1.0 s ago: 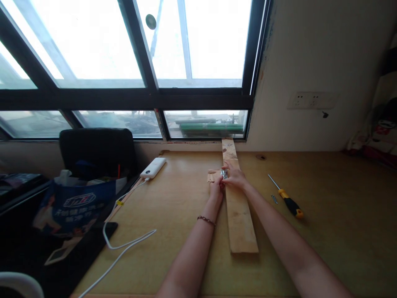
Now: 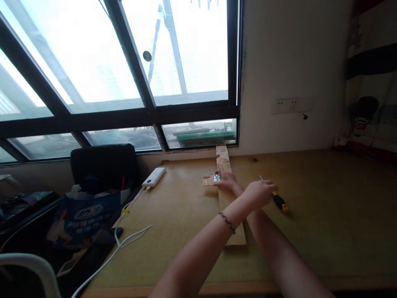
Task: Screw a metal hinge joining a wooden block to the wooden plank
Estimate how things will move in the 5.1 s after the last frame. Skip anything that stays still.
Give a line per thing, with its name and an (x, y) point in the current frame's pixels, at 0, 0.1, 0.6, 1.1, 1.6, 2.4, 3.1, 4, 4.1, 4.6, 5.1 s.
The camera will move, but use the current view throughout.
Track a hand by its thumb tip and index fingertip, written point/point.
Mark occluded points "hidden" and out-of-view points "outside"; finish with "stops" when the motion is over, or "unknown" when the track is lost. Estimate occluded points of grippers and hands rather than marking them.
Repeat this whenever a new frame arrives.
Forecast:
yellow and black screwdriver: (276, 197) (276, 197) (284, 195) (192, 163) (186, 162) (196, 163) (195, 163) (198, 161) (198, 161) (200, 159) (201, 158)
left hand: (270, 194)/(277, 194) (283, 200)/(288, 201) (289, 199)/(293, 196) (180, 150)/(181, 152) (181, 152)/(180, 155) (196, 157)/(194, 158) (195, 157)/(192, 158) (203, 157)/(199, 156) (203, 157)/(199, 156) (206, 161)/(198, 156) (206, 161)/(199, 154)

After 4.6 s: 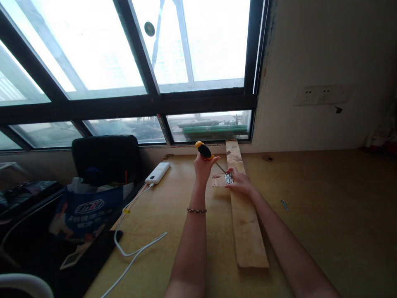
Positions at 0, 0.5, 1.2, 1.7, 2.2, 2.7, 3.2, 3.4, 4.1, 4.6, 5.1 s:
left hand: (219, 159)/(209, 153) (219, 159)/(210, 151) (221, 159)/(212, 151) (222, 160)/(212, 152) (219, 160)/(209, 158) (218, 166)/(214, 154) (216, 167)/(215, 160) (217, 166)/(213, 159) (220, 167)/(217, 160) stops
right hand: (226, 187)/(228, 171) (226, 186)/(228, 172) (226, 187)/(228, 172) (225, 187)/(228, 172) (225, 187)/(228, 173) (225, 187)/(228, 172) (225, 187)/(228, 172) (225, 187)/(228, 171) (225, 186)/(228, 168) (231, 184)/(235, 166) (230, 183)/(234, 165)

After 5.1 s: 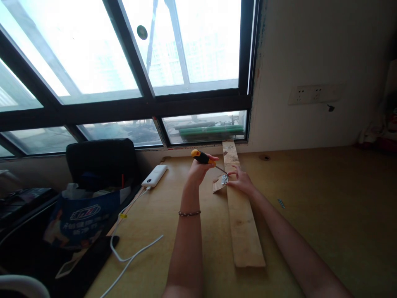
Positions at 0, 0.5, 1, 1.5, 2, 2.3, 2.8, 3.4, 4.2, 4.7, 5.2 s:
yellow and black screwdriver: (208, 161) (214, 158) (214, 156) (216, 155) (219, 155) (223, 156) (225, 154) (215, 153) (218, 154) (216, 154) (221, 154)
left hand: (215, 165)/(213, 159) (222, 161)/(217, 158) (223, 160)/(214, 153) (224, 159)/(213, 150) (226, 158)/(221, 152) (230, 160)/(220, 159) (229, 158)/(227, 154) (223, 154)/(215, 154) (225, 156)/(219, 155) (223, 156)/(217, 154) (226, 158)/(224, 153)

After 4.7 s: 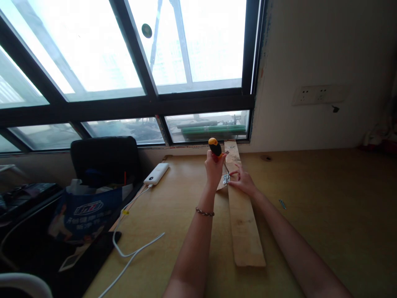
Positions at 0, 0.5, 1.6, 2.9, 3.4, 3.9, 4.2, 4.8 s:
yellow and black screwdriver: (218, 153) (223, 153) (226, 154) stops
left hand: (226, 155)/(219, 154) (228, 157)/(226, 153) (231, 159)/(225, 154) (231, 161)/(229, 155) (233, 162)/(233, 155) (230, 160)/(227, 152) (234, 162)/(229, 153) (232, 160)/(230, 152)

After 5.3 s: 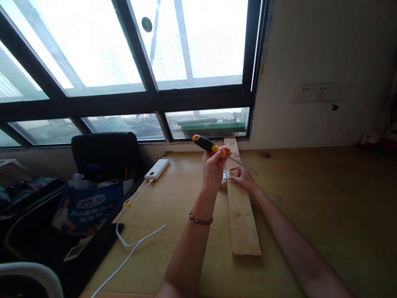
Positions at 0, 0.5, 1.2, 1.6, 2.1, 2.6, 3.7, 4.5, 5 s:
yellow and black screwdriver: (218, 151) (191, 218) (193, 206) (193, 206) (191, 207) (189, 206) (190, 212) stops
small metal screw: (279, 199) hidden hidden hidden hidden hidden (280, 201) (269, 203) (267, 201)
left hand: (223, 149)/(224, 149) (199, 219)/(198, 223) (198, 205)/(194, 199) (197, 206)/(192, 201) (193, 209)/(186, 200) (191, 206)/(185, 200) (225, 185)/(224, 186) (229, 184)/(231, 186) (222, 178)/(230, 178)
right hand: (231, 178)/(235, 161) (276, 197)/(274, 192) (280, 200)/(275, 199) (281, 199)/(276, 197) (281, 199)/(275, 196) (282, 197)/(279, 190) (279, 196)/(277, 193) (271, 199)/(271, 193) (269, 200)/(268, 193)

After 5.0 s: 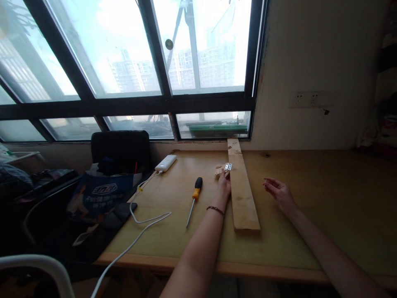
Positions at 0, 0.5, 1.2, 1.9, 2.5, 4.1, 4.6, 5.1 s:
small metal screw: (264, 181) (231, 165) hidden hidden hidden hidden hidden hidden
small metal screw: hidden (280, 192) (280, 192) (280, 192) (280, 192) (278, 190) (261, 175) (232, 166)
right hand: (266, 184)/(266, 180) (232, 164)/(232, 163) (230, 168)/(228, 166) (230, 168)/(227, 167) (230, 168)/(228, 169) (280, 193)/(278, 190) (261, 174)/(261, 173) (233, 167)/(233, 167)

